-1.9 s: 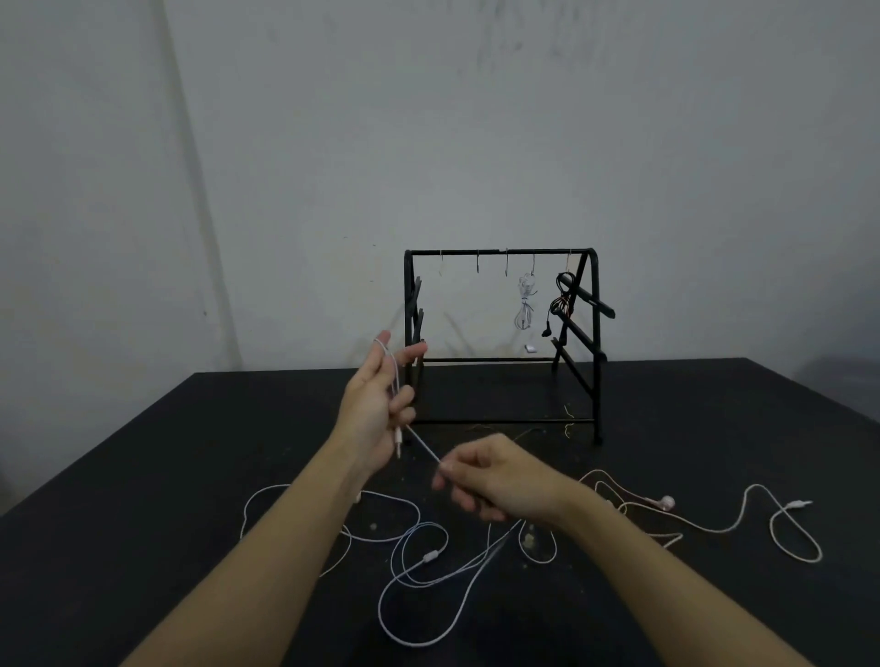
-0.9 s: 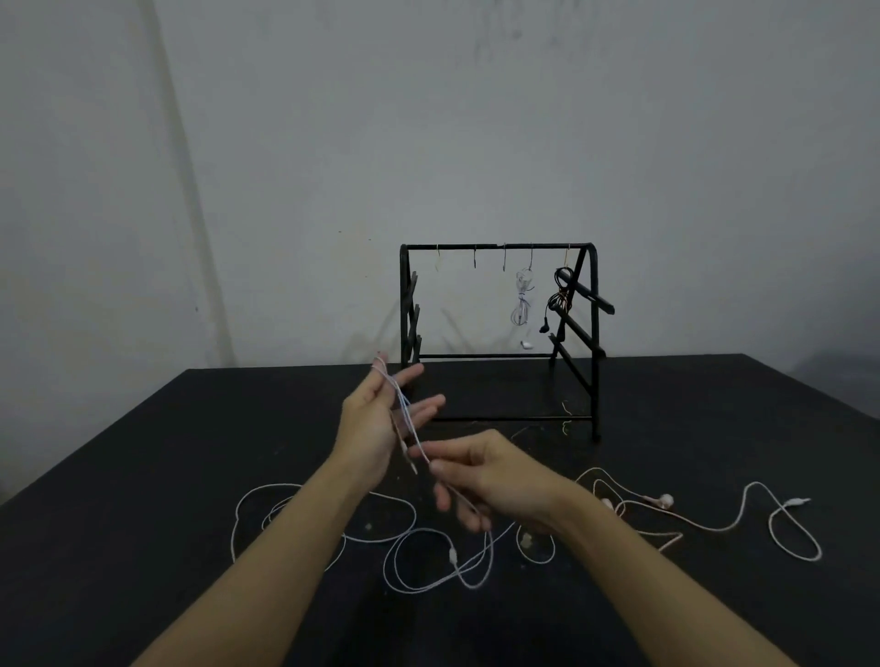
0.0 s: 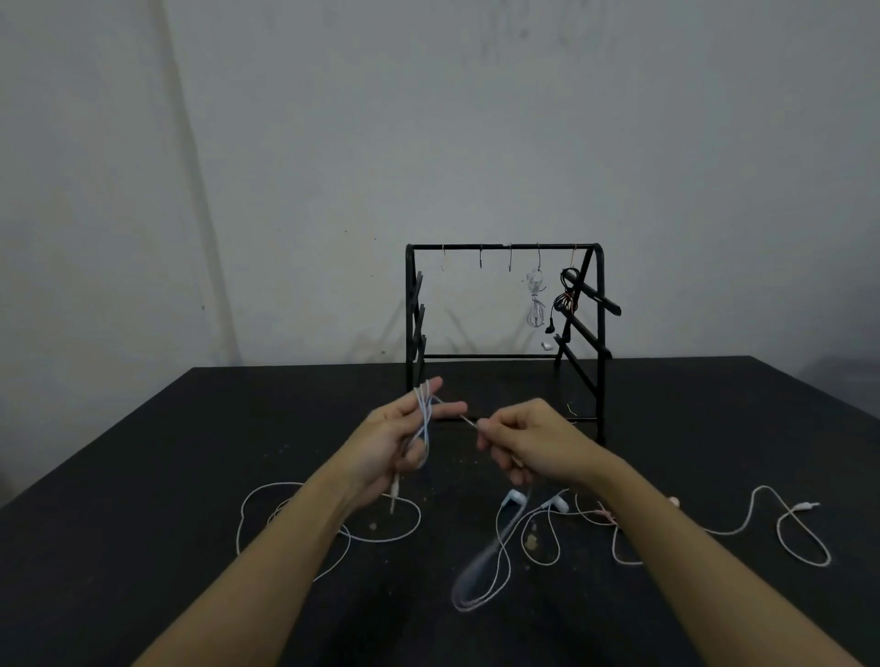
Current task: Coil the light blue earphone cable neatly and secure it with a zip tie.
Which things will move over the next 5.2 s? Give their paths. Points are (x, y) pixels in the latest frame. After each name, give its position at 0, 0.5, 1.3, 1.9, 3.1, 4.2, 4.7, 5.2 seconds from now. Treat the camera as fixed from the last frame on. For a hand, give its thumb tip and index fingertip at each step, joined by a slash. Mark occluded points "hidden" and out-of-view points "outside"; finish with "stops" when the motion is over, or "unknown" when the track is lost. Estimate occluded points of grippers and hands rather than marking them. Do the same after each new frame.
light blue earphones: (443, 419) (422, 390) (436, 449) (432, 417) (457, 430) (468, 416) (494, 386) (483, 389)
left hand: (431, 411)/(451, 384) (401, 376)/(404, 344) (426, 440)/(457, 425) (435, 394)/(440, 368) (461, 427)/(495, 403) (477, 423)/(481, 420) (484, 400)/(499, 384) (479, 397)/(503, 398)
right hand: (476, 421)/(478, 447) (452, 410)/(437, 423) (492, 428)/(488, 437) (454, 430)/(441, 448) (481, 411)/(457, 418) (470, 424)/(458, 407) (481, 394)/(464, 389) (466, 395)/(462, 399)

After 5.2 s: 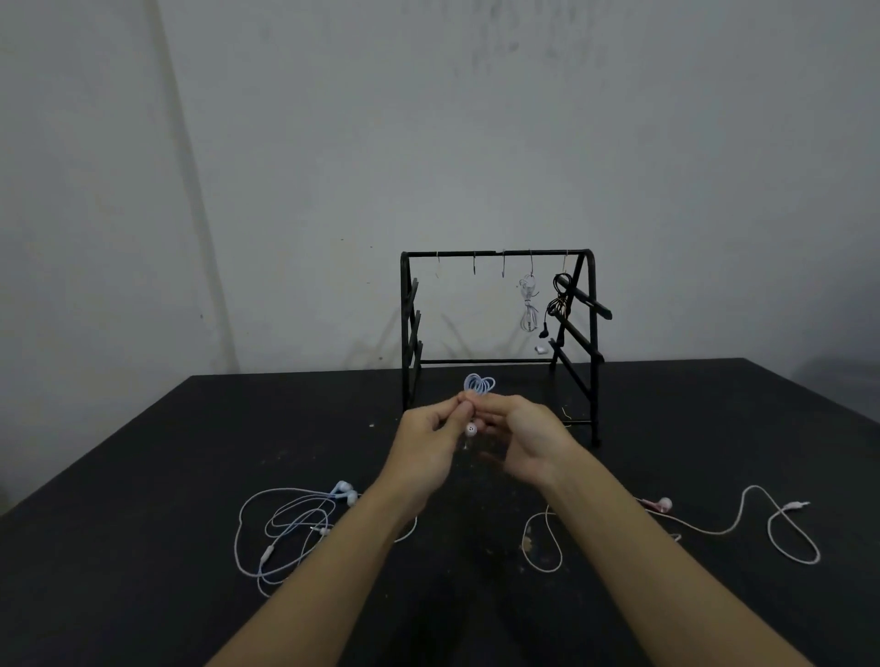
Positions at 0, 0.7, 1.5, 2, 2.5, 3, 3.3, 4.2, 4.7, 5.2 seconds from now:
light blue earphones: (476, 393) (426, 395) (421, 390) (468, 403) (467, 422) (430, 430) (427, 433) (454, 435) (458, 425) (463, 432)
red twist tie: hidden hidden hidden hidden hidden (478, 429) (481, 430) (466, 422) (462, 403) (477, 407)
left hand: (473, 401)/(495, 402) (432, 396)/(451, 401) (421, 382)/(442, 388) (461, 417)/(467, 444) (454, 429)/(463, 453) (422, 441)/(443, 456) (419, 442)/(440, 458) (445, 444)/(460, 465) (459, 424)/(480, 433) (461, 422)/(474, 445)
right hand: (460, 399)/(456, 403) (428, 410)/(424, 403) (445, 414)/(440, 432) (451, 412)/(444, 415) (460, 421)/(452, 426) (501, 436)/(503, 433) (500, 432)/(503, 432) (465, 433)/(458, 412) (480, 432)/(470, 418) (469, 439)/(458, 412)

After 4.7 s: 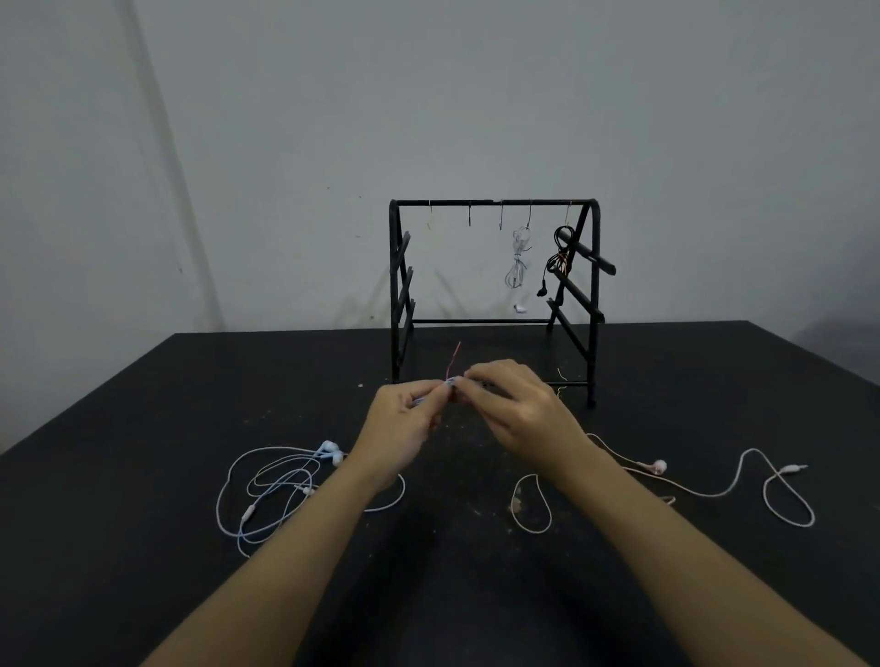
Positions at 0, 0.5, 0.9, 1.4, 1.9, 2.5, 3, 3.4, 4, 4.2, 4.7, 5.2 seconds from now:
light blue earphones: (448, 385) (453, 392) (453, 394) (473, 411) (446, 389) (444, 387) (445, 393) (445, 407) (455, 347) (457, 355) (471, 369) (493, 373)
red twist tie: (452, 362) (469, 366) (452, 366) (466, 376) (457, 371) (455, 373) (457, 369) (455, 365) (442, 342) (446, 344) hidden hidden
left hand: (449, 383)/(471, 394) (451, 381)/(464, 406) (462, 394)/(466, 414) (473, 398)/(491, 406) (461, 353)/(473, 402) (467, 390)/(456, 402) (462, 365)/(469, 397) (453, 371)/(474, 376) (446, 349)/(471, 353) (455, 348)/(476, 348) (476, 362)/(491, 353) (496, 327)/(499, 309)
right hand: (471, 392)/(461, 378) (459, 399)/(449, 371) (455, 404)/(453, 394) (465, 398)/(470, 398) (457, 376)/(449, 375) (458, 367)/(451, 371) (463, 371)/(456, 368) (459, 365)/(452, 364) (461, 352)/(464, 340) (460, 348)/(460, 342) (480, 334)/(469, 342) (496, 323)/(476, 335)

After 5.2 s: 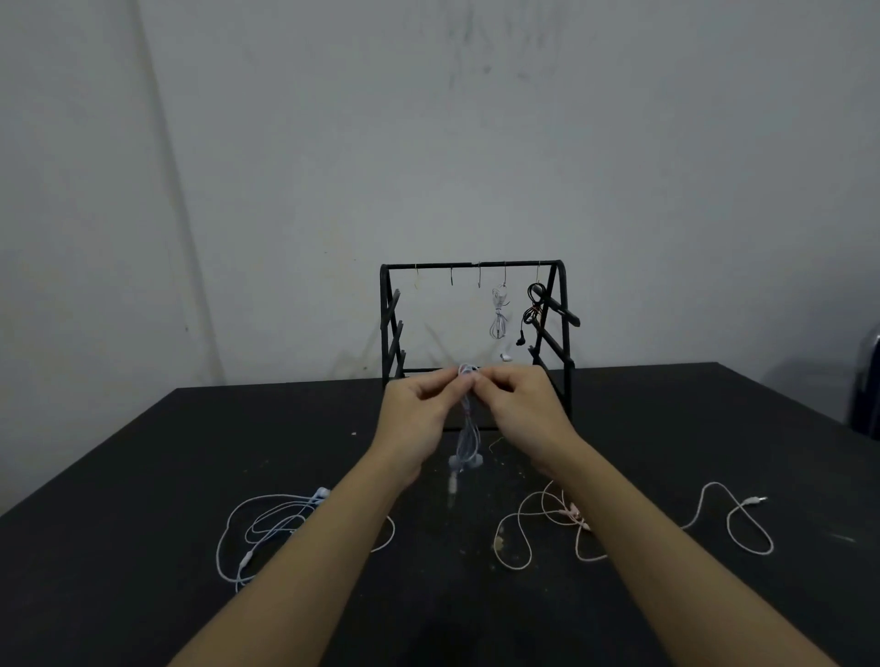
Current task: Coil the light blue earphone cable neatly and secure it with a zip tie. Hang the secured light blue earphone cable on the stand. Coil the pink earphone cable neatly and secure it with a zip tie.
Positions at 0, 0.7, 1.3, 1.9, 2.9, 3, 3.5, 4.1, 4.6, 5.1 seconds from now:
light blue earphones: (467, 417) (485, 330) (480, 304) (480, 314) stops
red twist tie: hidden (484, 332) (482, 321) (480, 312) stops
pink earphones: (577, 518) (577, 518) (577, 518) (577, 518) (553, 588) (545, 585) (448, 522) (465, 511) (436, 539) (443, 533)
left hand: (470, 376)/(473, 360) (474, 307)/(477, 303) (469, 275)/(476, 285) (474, 354)/(468, 339) (489, 503)/(502, 520) (461, 472)/(482, 489) (326, 398)/(352, 398) (438, 526)/(430, 460) (373, 410)/(394, 421) (453, 448)/(468, 426)
right hand: (470, 372)/(453, 383) (491, 301)/(487, 297) (488, 270)/(485, 280) (506, 338)/(501, 326) (502, 479)/(495, 474) (499, 483)/(491, 467) (500, 492)/(491, 461) (505, 497)/(501, 492) (475, 457)/(468, 462) (464, 443)/(457, 442)

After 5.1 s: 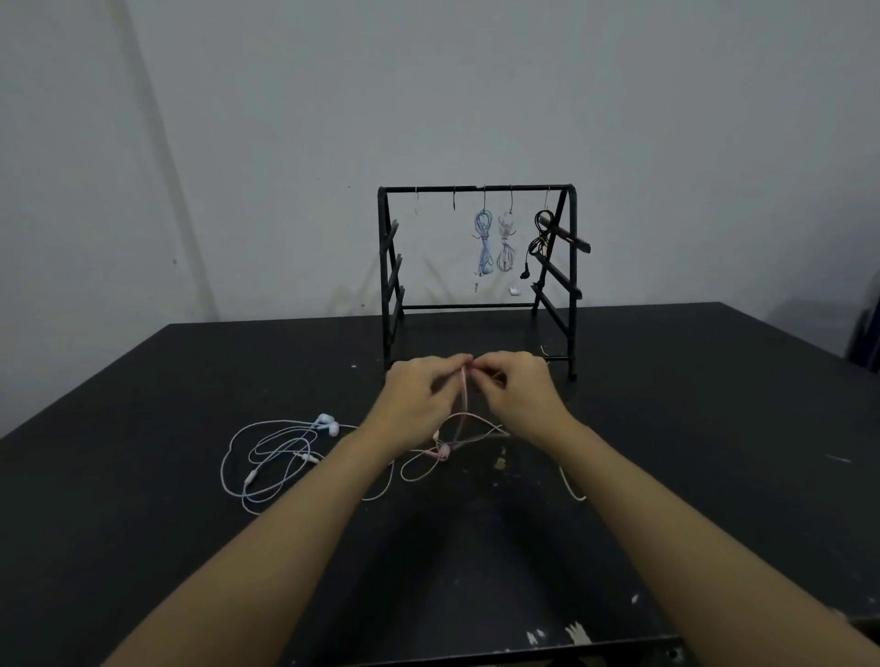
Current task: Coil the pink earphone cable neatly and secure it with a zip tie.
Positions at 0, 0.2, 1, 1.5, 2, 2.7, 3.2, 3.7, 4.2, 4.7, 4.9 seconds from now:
pink earphones: (458, 425) (447, 416) (424, 431) (466, 404) (417, 433) (493, 394) (525, 393) (446, 432) (455, 425) (524, 385) (524, 398)
left hand: (457, 371)/(473, 350) (446, 355)/(451, 345) (393, 331)/(404, 330) (466, 381)/(486, 389) (517, 389)/(535, 407) (483, 384)/(515, 373) (518, 403)/(526, 422) (484, 381)/(483, 378) (469, 335)/(473, 331) (509, 413)/(489, 428) (518, 417)/(499, 422)
right hand: (468, 368)/(461, 367) (470, 368)/(464, 371) (491, 357)/(488, 367) (522, 303)/(509, 322) (533, 307)/(505, 313) (529, 295)/(504, 295) (523, 324)/(495, 314) (495, 361)/(466, 347) (506, 369)/(471, 366) (538, 330)/(534, 308) (529, 337)/(529, 320)

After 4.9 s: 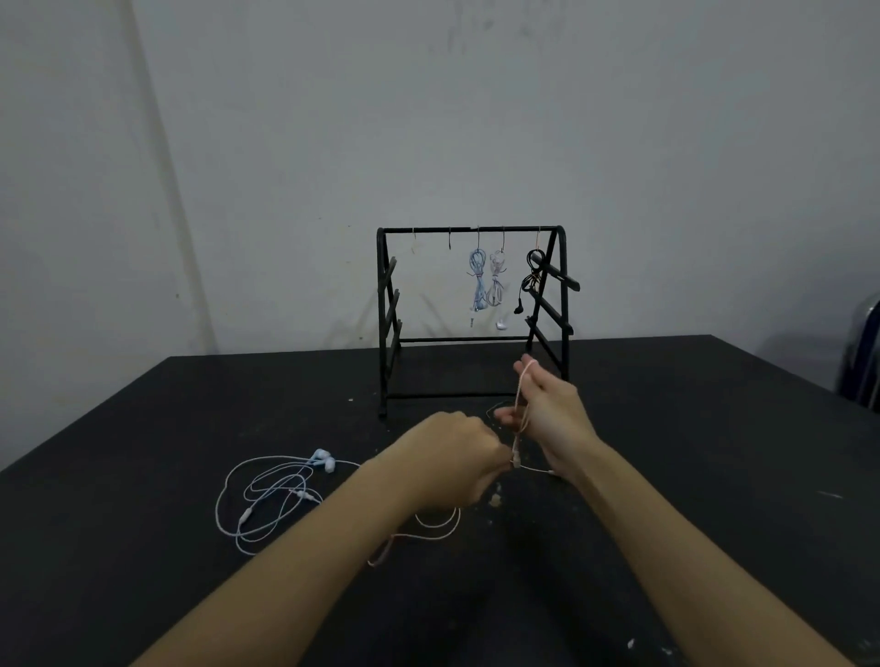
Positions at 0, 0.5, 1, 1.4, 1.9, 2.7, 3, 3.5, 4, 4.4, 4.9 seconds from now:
pink earphones: (518, 433) (455, 470) (472, 470) (508, 423) (513, 438) (516, 414) (516, 400) (508, 404) (521, 401) (508, 432) (479, 405)
left hand: (511, 454)/(493, 459) (452, 391)/(454, 388) (478, 376)/(475, 393) (509, 428)/(520, 432) (472, 438)/(474, 439) (480, 384)/(492, 394) (467, 368)/(480, 376) (459, 356)/(460, 368) (517, 419)/(506, 425) (501, 424)/(488, 436) (469, 425)/(471, 384)
right hand: (521, 374)/(522, 356) (489, 421)/(455, 397) (491, 386)/(467, 380) (516, 358)/(503, 339) (501, 382)/(481, 370) (513, 374)/(494, 380) (519, 361)/(502, 362) (506, 371)/(486, 380) (520, 351)/(503, 349) (509, 376)/(494, 391) (494, 388)/(501, 423)

